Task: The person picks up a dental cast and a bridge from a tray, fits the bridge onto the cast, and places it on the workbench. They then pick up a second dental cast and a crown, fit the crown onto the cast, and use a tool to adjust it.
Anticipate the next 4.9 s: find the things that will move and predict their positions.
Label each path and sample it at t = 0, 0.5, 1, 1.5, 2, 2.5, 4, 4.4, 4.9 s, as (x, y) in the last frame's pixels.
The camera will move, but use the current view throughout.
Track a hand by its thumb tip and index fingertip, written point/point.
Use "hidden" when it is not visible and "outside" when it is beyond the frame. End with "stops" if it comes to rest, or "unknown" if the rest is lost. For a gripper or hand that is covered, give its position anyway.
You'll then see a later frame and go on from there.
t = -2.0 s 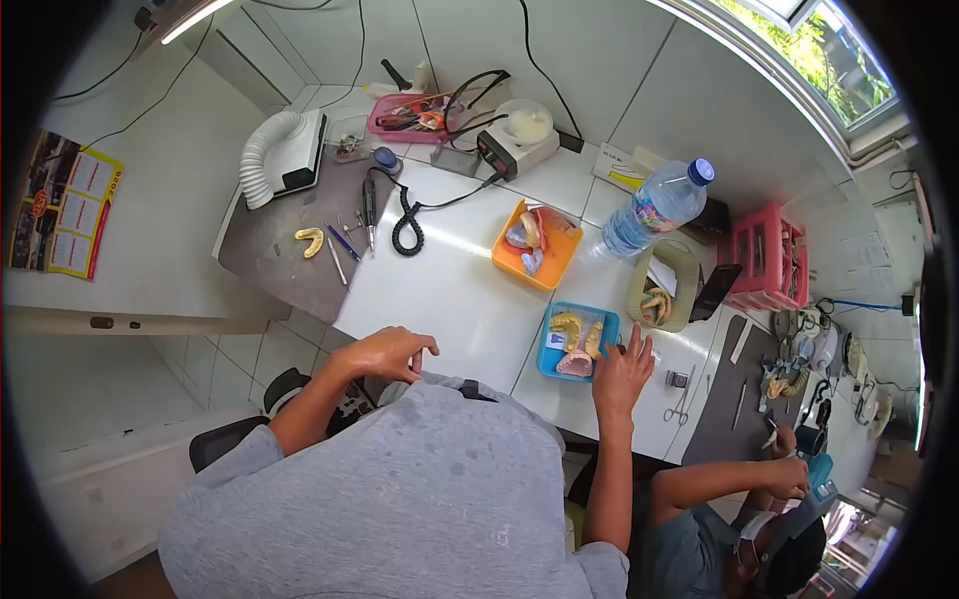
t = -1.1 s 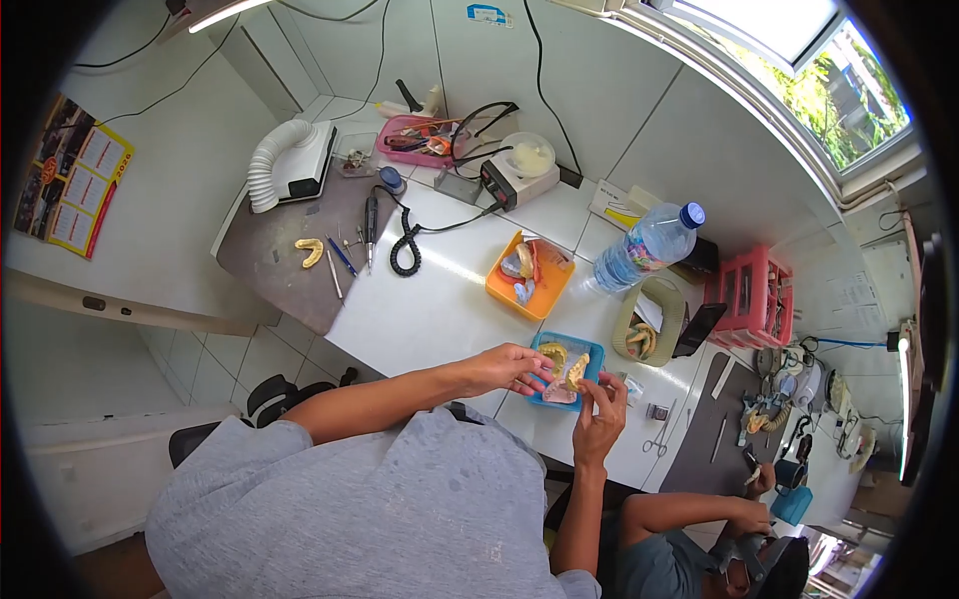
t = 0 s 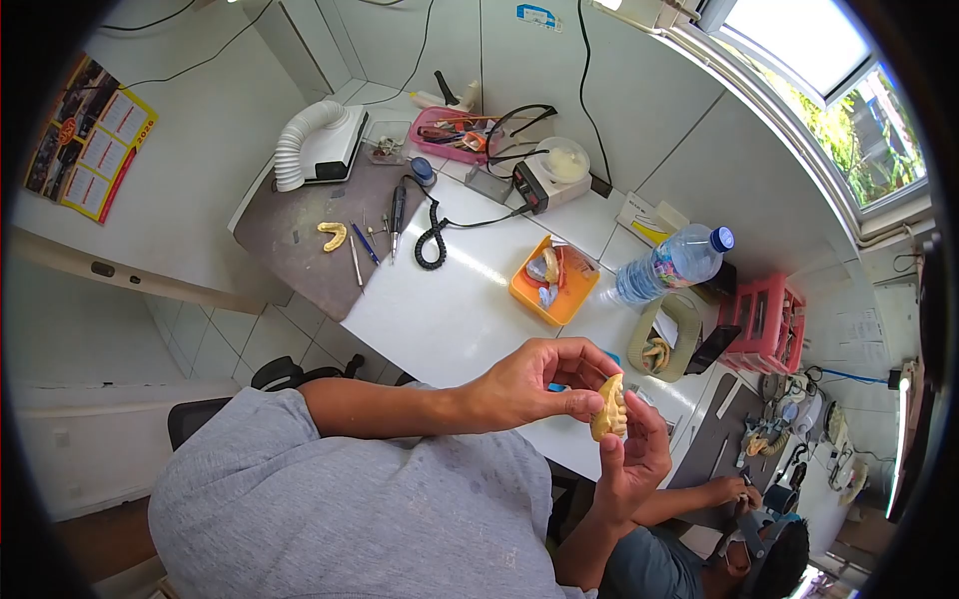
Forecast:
yellow dental cast with teeth: (610, 409) (607, 414) (605, 415) (614, 402) (626, 411) (622, 413) (596, 435) (586, 417) (600, 411)
left hand: (600, 409)/(617, 377) (597, 419)/(615, 384) (598, 411)/(606, 384) (599, 401)/(598, 391) (605, 415)/(606, 405) (602, 417)/(602, 394) (586, 431)/(592, 409) (575, 407)/(571, 405) (566, 410)/(586, 399)
right hand: (606, 432)/(630, 395) (600, 438)/(620, 404) (579, 435)/(613, 397) (603, 419)/(654, 384) (615, 430)/(657, 391) (616, 430)/(655, 390) (590, 457)/(628, 424) (571, 442)/(628, 407) (578, 433)/(639, 412)

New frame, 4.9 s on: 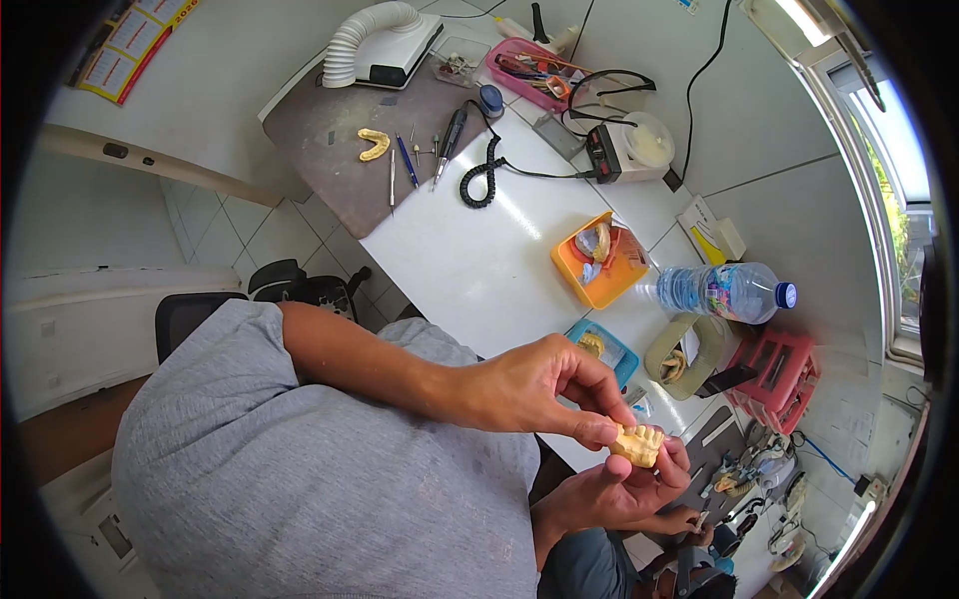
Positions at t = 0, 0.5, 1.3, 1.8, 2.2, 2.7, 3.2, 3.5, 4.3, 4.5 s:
yellow dental cast with teeth: (637, 445) (637, 450) (606, 417) (606, 419) (609, 428) (609, 431) (604, 423) (612, 432) (608, 425) (607, 423)
left hand: (610, 442)/(627, 429) (609, 447)/(627, 437) (579, 422)/(593, 411) (602, 412)/(611, 402) (603, 425)/(612, 415) (602, 433)/(610, 422) (597, 418)/(598, 403) (596, 430)/(600, 416) (597, 428)/(597, 417) (590, 426)/(589, 414)
right hand: (613, 467)/(667, 452) (609, 475)/(665, 458) (609, 425)/(629, 408) (614, 433)/(636, 408) (622, 448)/(638, 416) (620, 451)/(638, 418) (620, 442)/(633, 410) (629, 448)/(639, 414) (617, 445)/(633, 413) (615, 442)/(632, 411)

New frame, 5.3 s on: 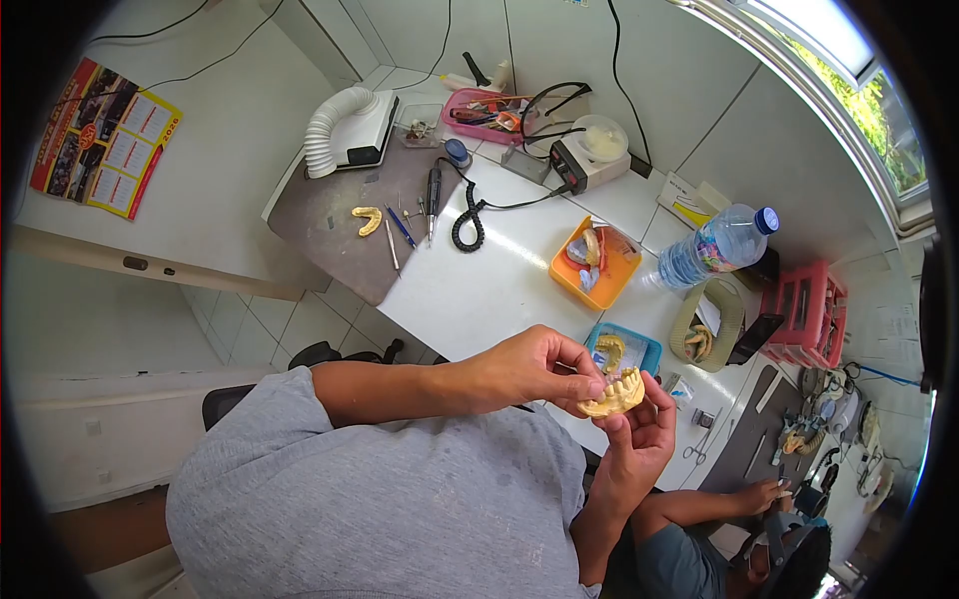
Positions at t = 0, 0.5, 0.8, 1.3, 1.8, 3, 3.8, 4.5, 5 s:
yellow dental cast with teeth: (614, 395) (614, 398) (612, 408) (613, 406) (621, 395) (637, 419) (633, 419) stops
small dental bridge: (605, 389) (607, 393) (609, 398) (607, 399) (607, 392) (605, 413) (601, 412) (597, 412) (590, 409)
left hand: (602, 387)/(600, 395) (602, 394)/(594, 401) (604, 400)/(598, 411) (601, 403)/(589, 412) (602, 401)/(596, 396) (601, 443)/(622, 409) (597, 443)/(613, 414) (599, 434)/(606, 416) (591, 434)/(601, 417)
right hand: (609, 411)/(646, 373) (607, 417)/(643, 382) (611, 430)/(640, 390) (608, 429)/(648, 386) (604, 417)/(654, 379) (643, 445)/(678, 407) (639, 445)/(674, 408) (629, 443)/(661, 396) (621, 448)/(659, 400)

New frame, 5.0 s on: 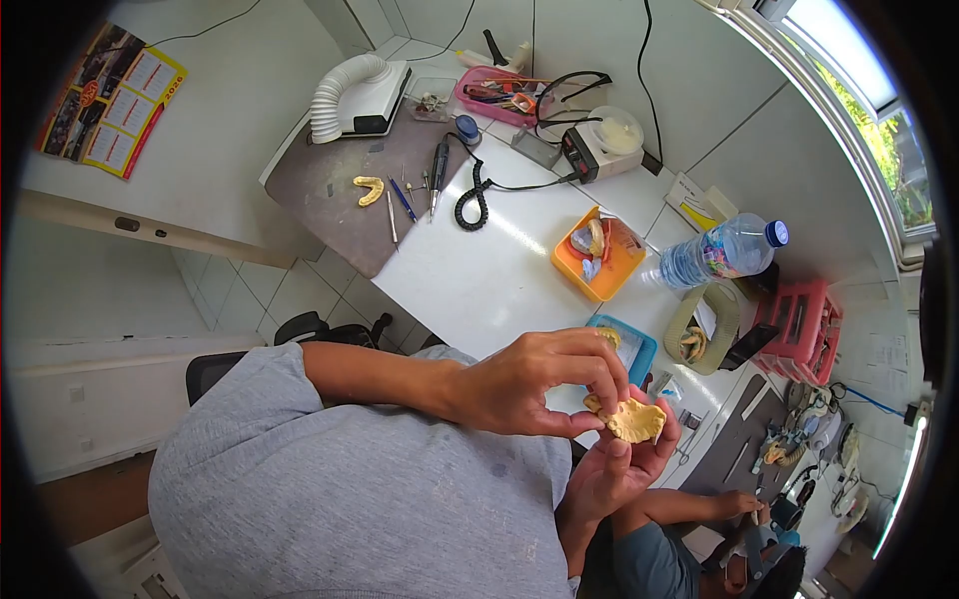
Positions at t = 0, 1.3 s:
yellow dental cast with teeth: (631, 419) (654, 387)
left hand: (594, 428)/(607, 412) (556, 380)/(580, 348)
right hand: (622, 445)/(660, 399) (651, 396)/(670, 387)

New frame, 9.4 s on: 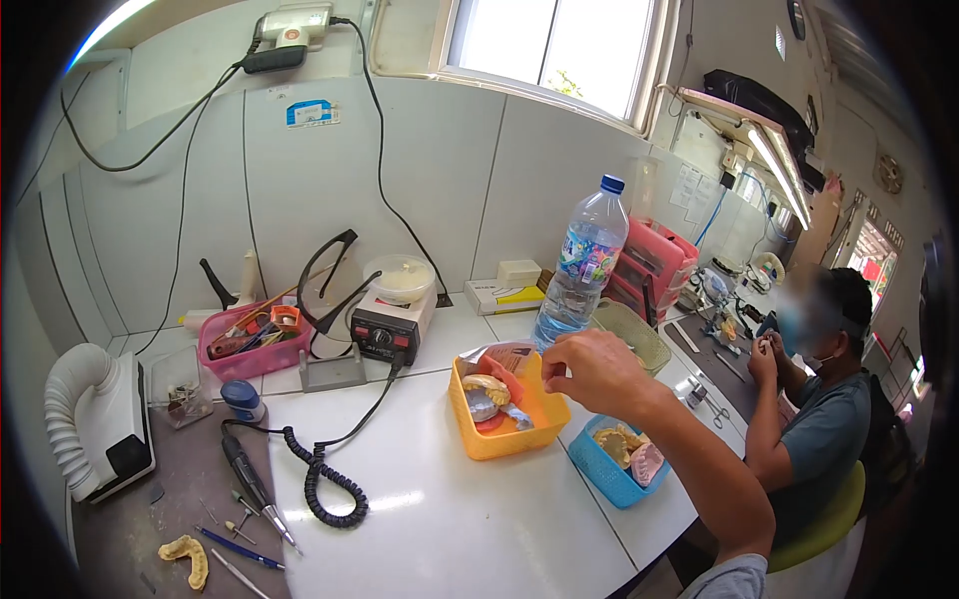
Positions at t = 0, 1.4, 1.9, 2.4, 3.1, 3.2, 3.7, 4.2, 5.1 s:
pale yellow dental arch cast: (487, 388) (487, 388) (487, 388) (487, 388) (487, 388) (487, 388) (483, 383) (378, 436) (234, 594)
small tooth-coloured crown: hidden hidden hidden hidden hidden hidden hidden (155, 524) (138, 501)
tiny pink dental piece: hidden (279, 566) (284, 558) (292, 547) (301, 534) stops

